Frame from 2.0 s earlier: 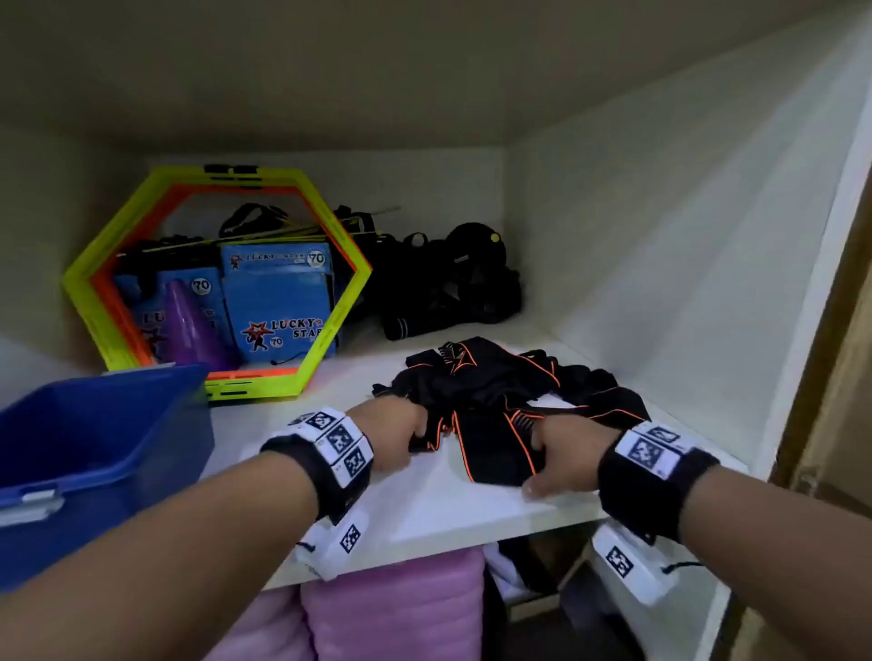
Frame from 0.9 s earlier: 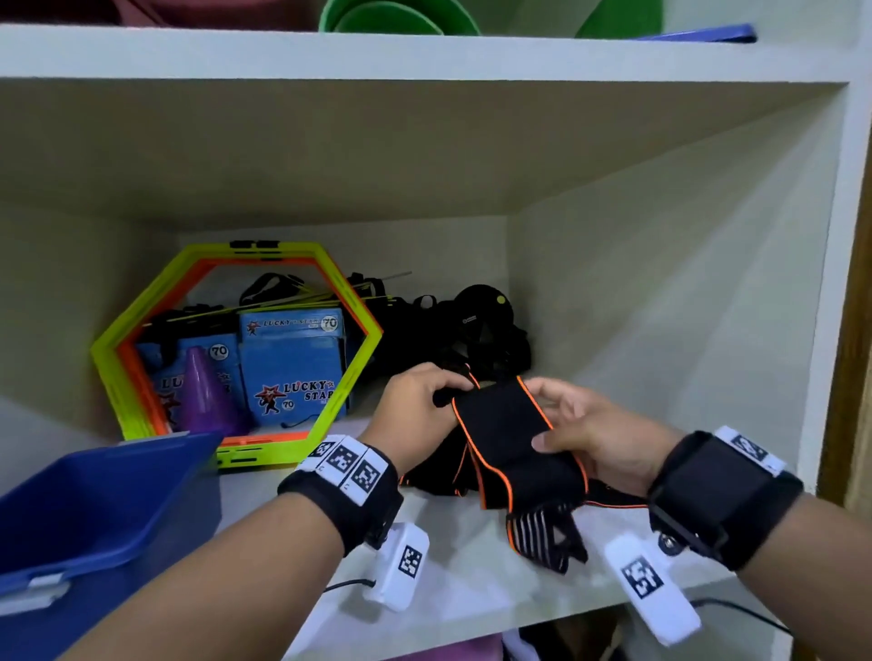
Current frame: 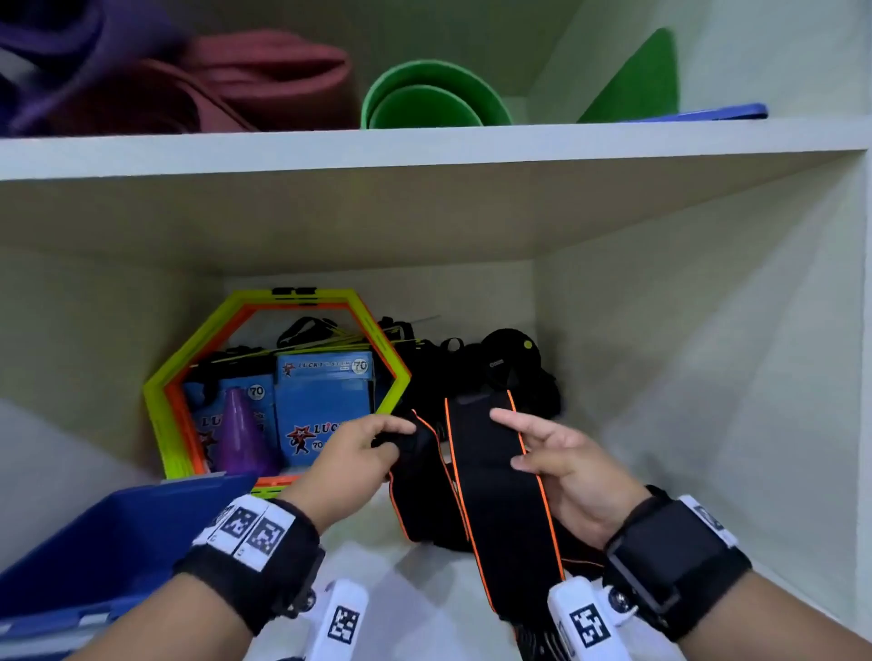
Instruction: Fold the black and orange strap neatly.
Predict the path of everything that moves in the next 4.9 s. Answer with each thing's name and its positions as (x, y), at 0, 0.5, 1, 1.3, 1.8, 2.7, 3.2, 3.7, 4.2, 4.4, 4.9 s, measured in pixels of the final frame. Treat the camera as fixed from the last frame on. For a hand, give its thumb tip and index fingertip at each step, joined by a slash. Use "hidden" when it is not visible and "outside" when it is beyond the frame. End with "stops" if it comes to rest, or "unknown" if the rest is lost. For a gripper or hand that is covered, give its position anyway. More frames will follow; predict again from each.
black strap with orange edges: (493, 497) (449, 542) (447, 532) (436, 545) (382, 507) (359, 530) (367, 479) (373, 601) (377, 598) stops
left hand: (391, 447)/(415, 433) (404, 462)/(403, 447) (373, 453)/(389, 465) (386, 448)/(395, 458) (365, 411)/(389, 386) (349, 425)/(335, 407) (350, 485)/(343, 463) outside (355, 654)/outside (354, 652)/outside outside/(372, 648)
right hand: (511, 471)/(486, 420) (445, 493)/(431, 458) (444, 476)/(425, 445) (427, 489)/(418, 451) (385, 418)/(391, 390) (362, 433)/(368, 390) (380, 486)/(380, 468) outside (410, 645)/outside (412, 647)/(430, 655) outside/(403, 636)

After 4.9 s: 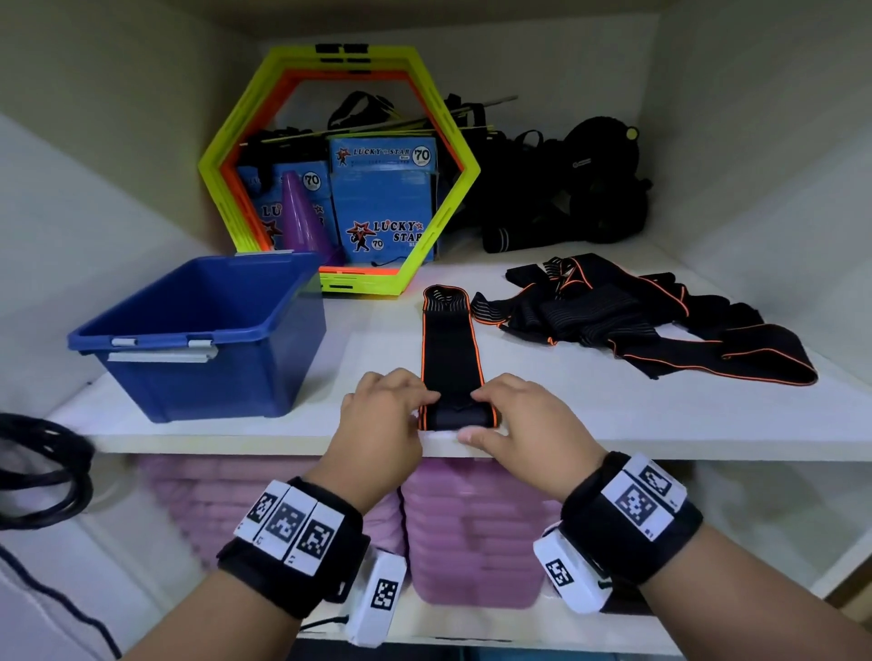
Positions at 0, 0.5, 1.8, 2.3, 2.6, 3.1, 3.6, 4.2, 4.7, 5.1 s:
black strap with orange edges: (452, 363) (453, 359) (459, 370) (458, 370) (463, 372) (473, 372) (477, 371) (383, 378) (407, 373) (407, 373)
left hand: (407, 420)/(442, 399) (429, 391)/(420, 373) (429, 380)/(410, 422) (418, 393)/(442, 368) (442, 415)/(431, 354) (440, 371)/(436, 367) (459, 385)/(460, 365) (357, 380)/(356, 371) (471, 286)/(471, 291) (499, 292)/(508, 283)
right hand: (460, 426)/(470, 394) (477, 384)/(492, 360) (483, 378)/(518, 414) (465, 398)/(481, 383) (492, 410)/(493, 410) (503, 362)/(522, 404) (503, 400)/(472, 367) (403, 389)/(405, 361) (549, 355)/(557, 340) (594, 355)/(592, 354)

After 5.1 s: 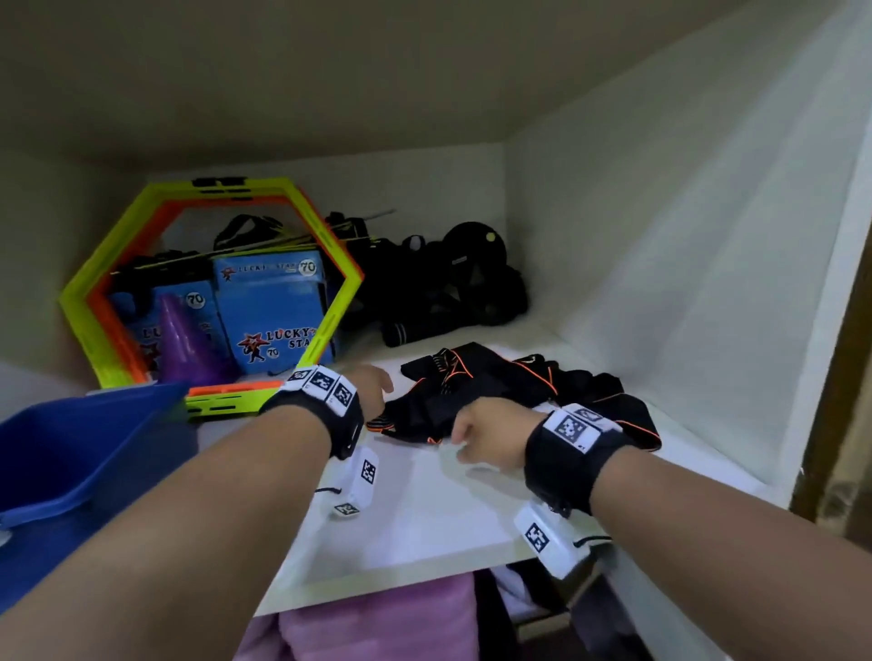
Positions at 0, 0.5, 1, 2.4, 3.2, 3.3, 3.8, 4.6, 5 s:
black strap with orange edges: (429, 410) (412, 409) (453, 356) (573, 476) (509, 358) (487, 357) (412, 381) (402, 405) (403, 417)
left hand: (377, 399)/(389, 386) (375, 428)/(377, 432) (348, 363)/(347, 375) (521, 372)/(519, 372) (442, 255)/(453, 245) (414, 261)/(433, 261) (355, 308)/(349, 299) (377, 314)/(374, 302) (364, 350)/(365, 324)
right hand: (463, 455)/(463, 454) (437, 449)/(447, 445) (523, 316)/(524, 296) (651, 423)/(605, 393) (529, 322)/(518, 306) (500, 325)/(490, 311) (424, 347)/(412, 332) (432, 337)/(421, 322) (431, 333)/(422, 333)

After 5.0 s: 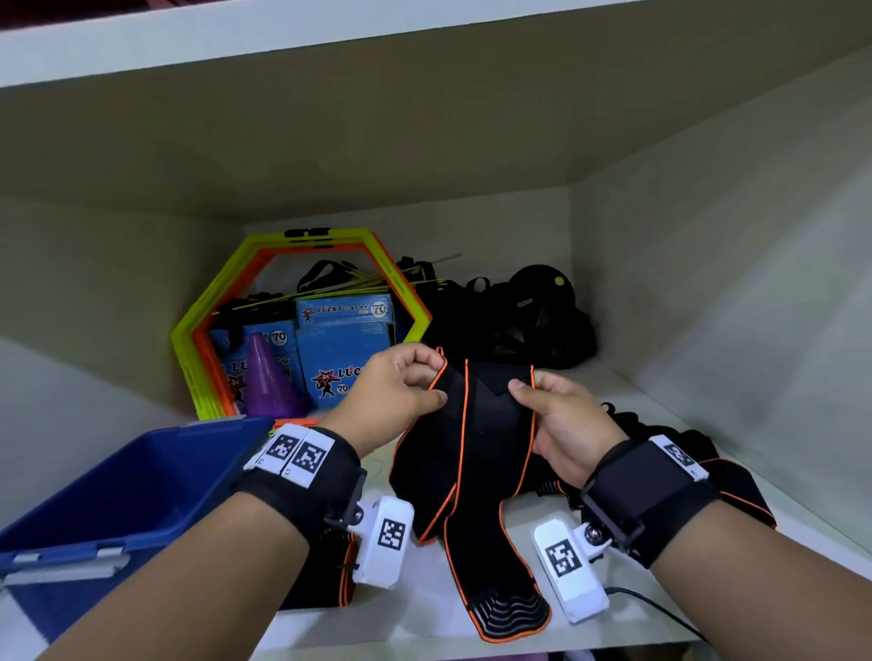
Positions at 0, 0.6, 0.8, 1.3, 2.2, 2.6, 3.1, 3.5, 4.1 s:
black strap with orange edges: (477, 470) (476, 492) (473, 491) (475, 493) (431, 491) (444, 466) (473, 404) (508, 400) (471, 344)
pile of black and orange straps: (708, 466) (708, 466) (708, 466) (708, 466) (554, 435) (575, 412) (620, 411) stops
left hand: (441, 400)/(443, 375) (448, 388)/(447, 364) (438, 386)/(434, 363) (429, 364)/(418, 337) (404, 357)/(406, 338) (419, 338)/(421, 320) (453, 298)/(455, 281) (465, 283)/(469, 257) (455, 272)/(424, 224)
right hand: (508, 385)/(499, 386) (477, 369)/(482, 384) (466, 368)/(483, 364) (485, 364)/(485, 333) (501, 483)/(506, 459) (557, 460)/(538, 448) (518, 316)/(519, 321) (496, 290)/(500, 274) (478, 274)/(494, 218)

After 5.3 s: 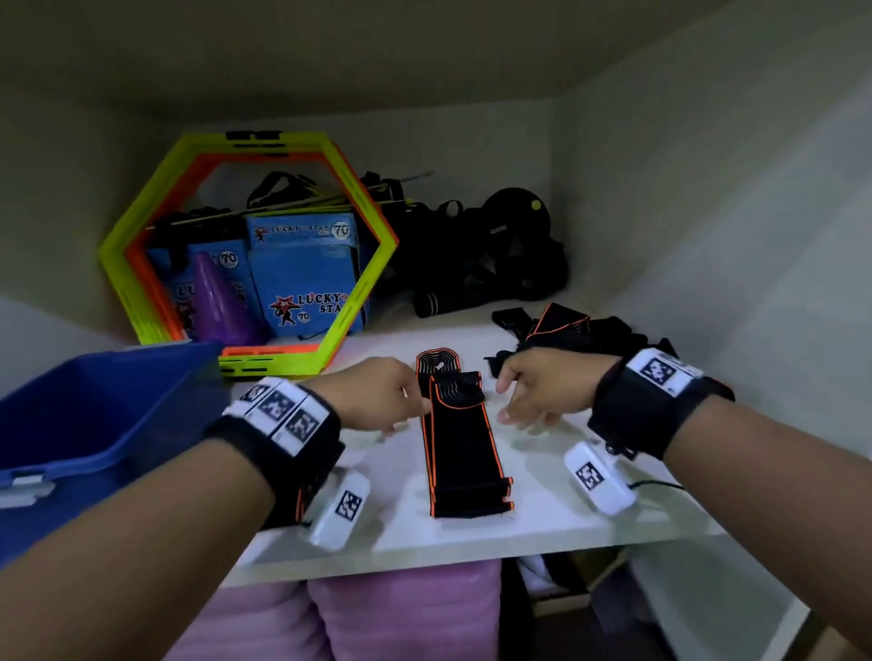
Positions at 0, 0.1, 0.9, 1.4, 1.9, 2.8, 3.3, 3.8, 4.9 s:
black strap with orange edges: (462, 439) (462, 439) (457, 439) (456, 438) (454, 434) (445, 433) (444, 435) (451, 437) (441, 432)
left hand: (433, 400)/(415, 412) (416, 385)/(411, 392) (403, 380)/(412, 379) (409, 376)/(420, 375) (420, 395)/(432, 392) (426, 522)/(426, 484) (431, 479)/(417, 478) (437, 487)/(418, 489) (415, 471)/(397, 517)
right hand: (497, 424)/(500, 396) (494, 417)/(484, 379) (449, 353)/(457, 354) (464, 371)/(464, 378) (485, 397)/(478, 403) (483, 526)/(474, 485) (486, 485)/(496, 517) (479, 484)/(492, 470) (465, 459)/(507, 502)

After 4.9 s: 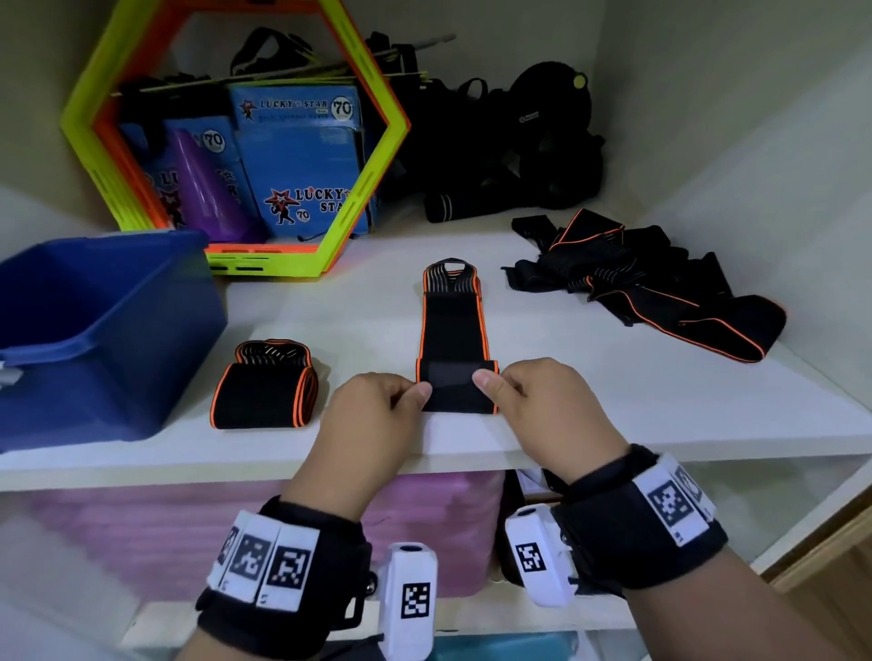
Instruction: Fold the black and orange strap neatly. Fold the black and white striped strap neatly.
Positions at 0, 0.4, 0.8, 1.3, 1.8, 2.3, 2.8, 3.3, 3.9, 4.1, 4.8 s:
black strap with orange edges: (454, 341) (460, 347) (463, 346) (477, 353) (483, 359) (480, 348) (490, 363) (479, 362) (355, 383) (360, 382) hidden
pile of black and orange straps: (643, 282) (643, 282) (643, 282) (643, 282) (643, 282) (643, 282) (643, 282) (643, 282) (643, 282) (643, 282) (639, 264)
left hand: (423, 379)/(403, 425) (429, 384)/(425, 361) (437, 411)/(455, 385) (432, 379)/(422, 421) (437, 397)/(458, 363) (450, 389)/(443, 381) (459, 364)/(444, 399) (494, 424)/(492, 360) (265, 415)/(254, 385) (268, 394)/(259, 371) (569, 270)/(574, 252)
right hand: (479, 369)/(521, 415) (475, 371)/(506, 385) (479, 412)/(484, 370) (491, 365)/(538, 411) (495, 380)/(508, 353) (511, 397)/(504, 348) (516, 365)/(530, 350) (504, 395)/(486, 354) (377, 395)/(375, 356) (406, 379)/(408, 338) (694, 331)/(708, 309)

